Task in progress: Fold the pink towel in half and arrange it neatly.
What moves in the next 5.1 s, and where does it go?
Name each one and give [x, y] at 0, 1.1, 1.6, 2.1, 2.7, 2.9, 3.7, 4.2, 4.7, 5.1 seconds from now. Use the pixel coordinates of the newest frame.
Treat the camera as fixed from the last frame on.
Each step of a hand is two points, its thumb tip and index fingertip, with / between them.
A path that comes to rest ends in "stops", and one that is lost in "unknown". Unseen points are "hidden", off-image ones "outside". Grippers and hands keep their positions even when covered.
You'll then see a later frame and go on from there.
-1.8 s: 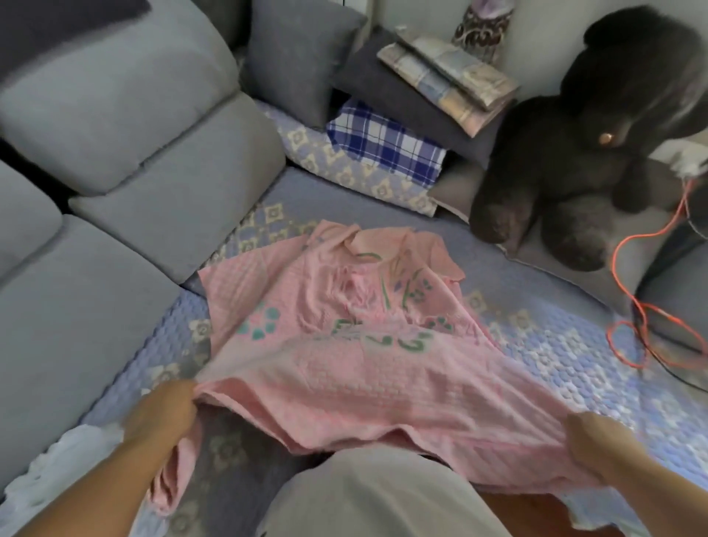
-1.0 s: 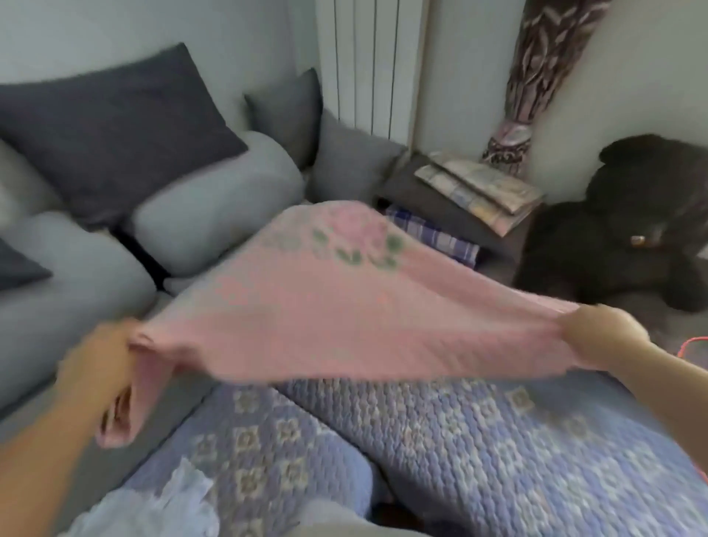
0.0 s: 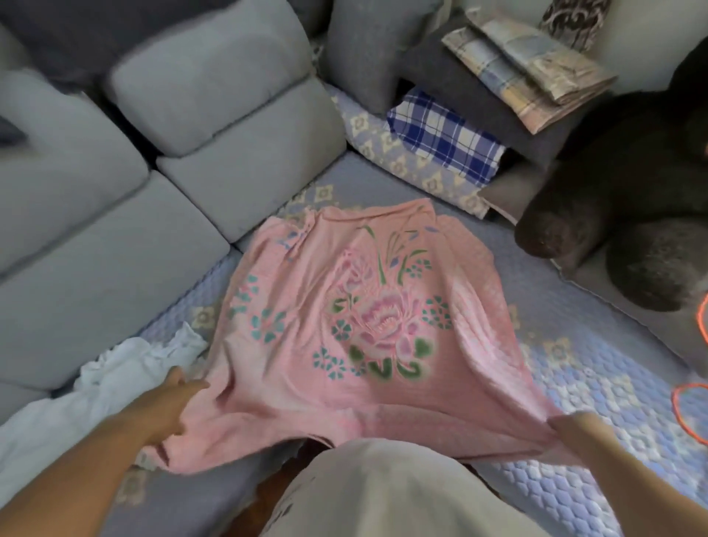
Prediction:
pink floral towel: [360, 338] [264, 307] [243, 303] [221, 305] [238, 306] [241, 303] [228, 315] [229, 317] stops
left hand: [184, 426]/[204, 384] [269, 378]/[265, 367] [258, 391]/[261, 382] [253, 380]/[252, 379] [229, 350]/[250, 358] [233, 350]/[252, 353] [203, 356]/[216, 364] [215, 369]/[217, 366] [220, 376]/[225, 377] [217, 381]/[236, 372]
right hand: [555, 425]/[565, 440] [269, 373]/[276, 346] [267, 316]/[253, 305] [287, 296]/[246, 302] [230, 384]/[223, 355] [231, 371]/[229, 346] [230, 346]/[223, 366] [228, 367]/[222, 375] [230, 381]/[228, 375] [219, 382]/[222, 374]

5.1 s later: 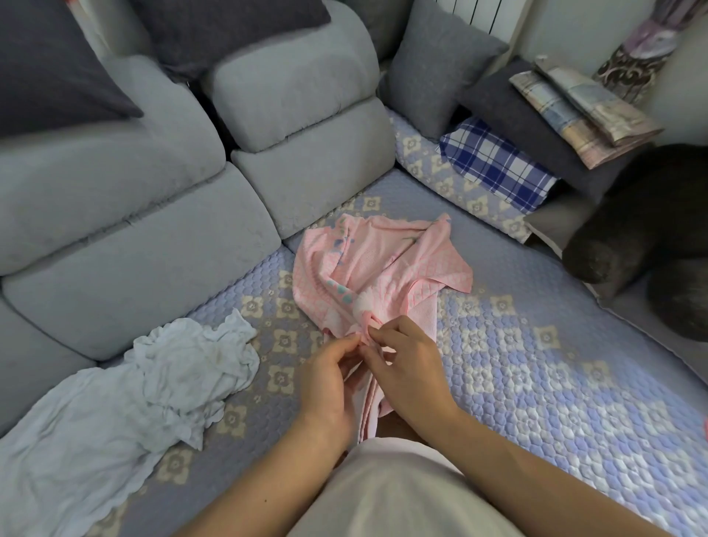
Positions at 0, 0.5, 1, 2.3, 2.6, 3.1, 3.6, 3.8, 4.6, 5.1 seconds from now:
pink floral towel: [376, 285] [376, 284] [379, 284] [419, 244] [412, 212] [386, 187] [340, 273] [338, 307] [338, 324] [337, 327]
left hand: [358, 342]/[369, 337] [373, 343]/[372, 342] [368, 325]/[377, 331] [399, 51]/[435, 28] outside outside [177, 145]/[181, 126] [152, 245]/[154, 236] [137, 360]/[141, 346] [141, 353]/[141, 336]
right hand: [362, 342]/[360, 336] [375, 335]/[368, 339] [384, 362]/[355, 352] [433, 345]/[431, 356] [422, 349]/[451, 351] [397, 313]/[394, 334] [513, 337]/[507, 338] [492, 347]/[492, 345] [504, 360]/[494, 359] [491, 373]/[485, 375]

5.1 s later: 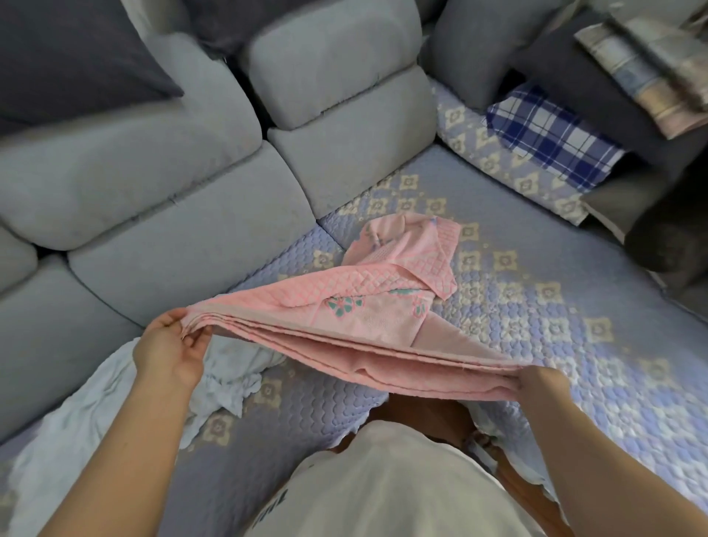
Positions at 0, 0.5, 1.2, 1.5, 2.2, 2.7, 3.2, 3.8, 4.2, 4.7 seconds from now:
pink floral towel: [371, 310] [368, 311] [377, 332] [376, 319] [388, 323] [432, 8] outside outside outside [619, 205]
left hand: [184, 327]/[185, 311] [176, 331]/[179, 316] [200, 392]/[205, 383] [191, 369]/[193, 349] [232, 352]/[228, 336] outside unknown
right hand: [534, 366]/[526, 367] [537, 396]/[536, 381] [548, 388]/[538, 383] [542, 370]/[535, 359] [554, 395]/[548, 389] outside unknown

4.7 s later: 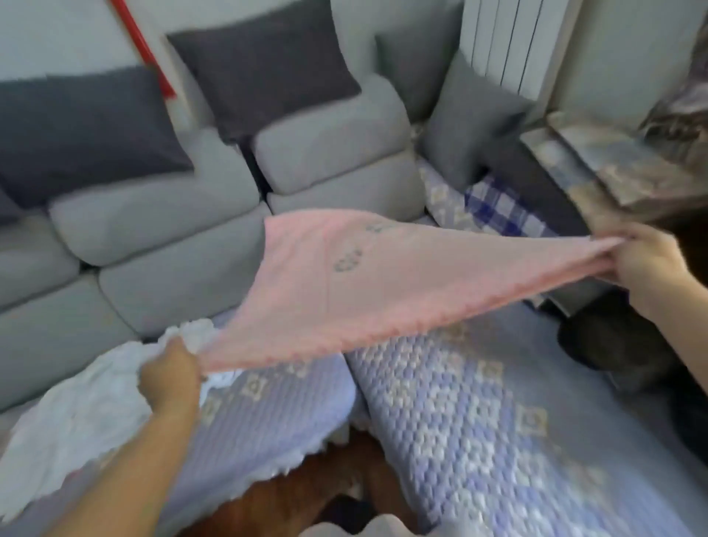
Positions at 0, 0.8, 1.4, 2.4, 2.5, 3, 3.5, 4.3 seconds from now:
pink floral towel: [376, 282] [460, 374] [452, 380] [442, 378] [442, 378] [434, 374] [447, 398] [455, 457]
left hand: [182, 356]/[191, 372] [407, 506]/[400, 512] [410, 514]/[404, 519] [401, 392]/[390, 391] [401, 388]/[392, 387] [407, 359]/[398, 363] [466, 432]/[474, 438] outside
right hand: [618, 254]/[600, 239] [654, 520]/[646, 513] outside outside outside outside [444, 535]/outside outside

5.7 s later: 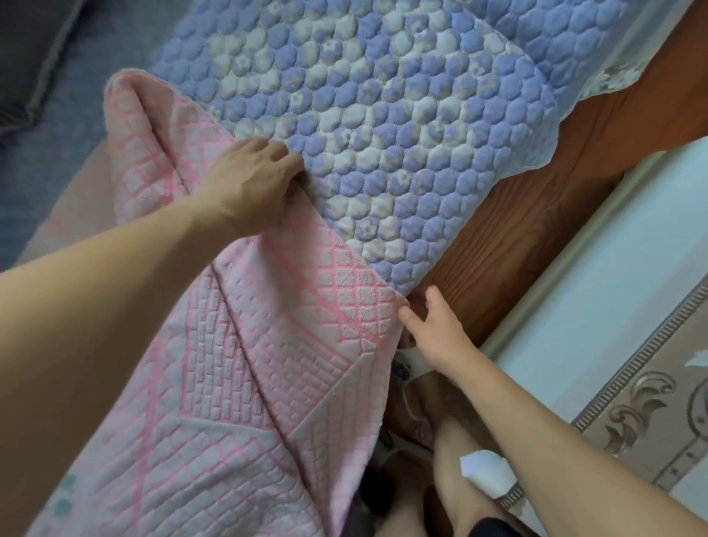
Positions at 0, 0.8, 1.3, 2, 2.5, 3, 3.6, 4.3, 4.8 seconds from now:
pink floral towel: [216, 349] [221, 369] [194, 262] [155, 307] [33, 291] [203, 241] [156, 305] [72, 504] outside
left hand: [288, 183]/[288, 172] [141, 110]/[136, 111] [185, 11]/outside [152, 353]/[122, 378] [323, 214]/[341, 232] [293, 279]/[271, 238] [256, 319]/[240, 276] outside outside
right hand: [396, 305]/[403, 299] [420, 342]/[425, 352] [428, 157]/[453, 169] [282, 318]/[280, 299] [388, 187]/[336, 213] [496, 197]/[484, 195] [484, 218]/[492, 220] outside/[155, 509] outside

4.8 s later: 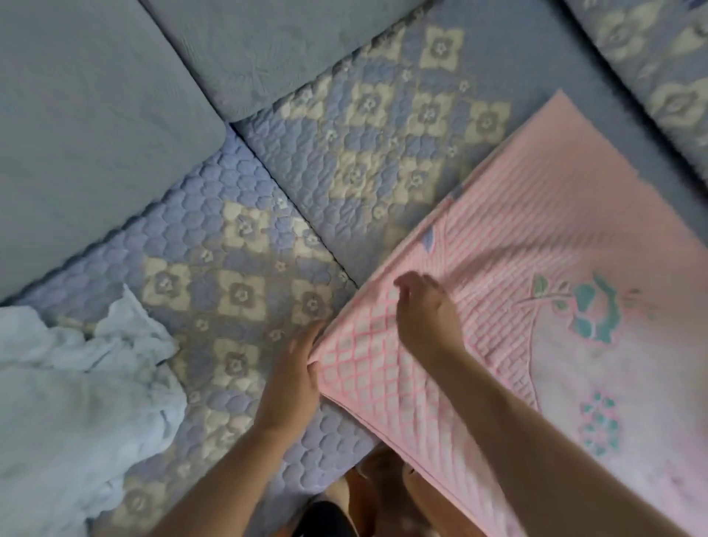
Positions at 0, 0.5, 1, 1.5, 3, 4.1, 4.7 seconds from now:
pink floral towel: [553, 332] [529, 338] [522, 327] [575, 341] [697, 456] outside outside
left hand: [318, 357]/[328, 321] [311, 356]/[319, 349] [313, 356]/[319, 354] [344, 349]/[331, 356] [476, 436]/[464, 400] outside outside
right hand: [409, 295]/[397, 283] [411, 228]/[402, 229] [471, 183]/[461, 182] [427, 360]/[434, 358] outside outside outside

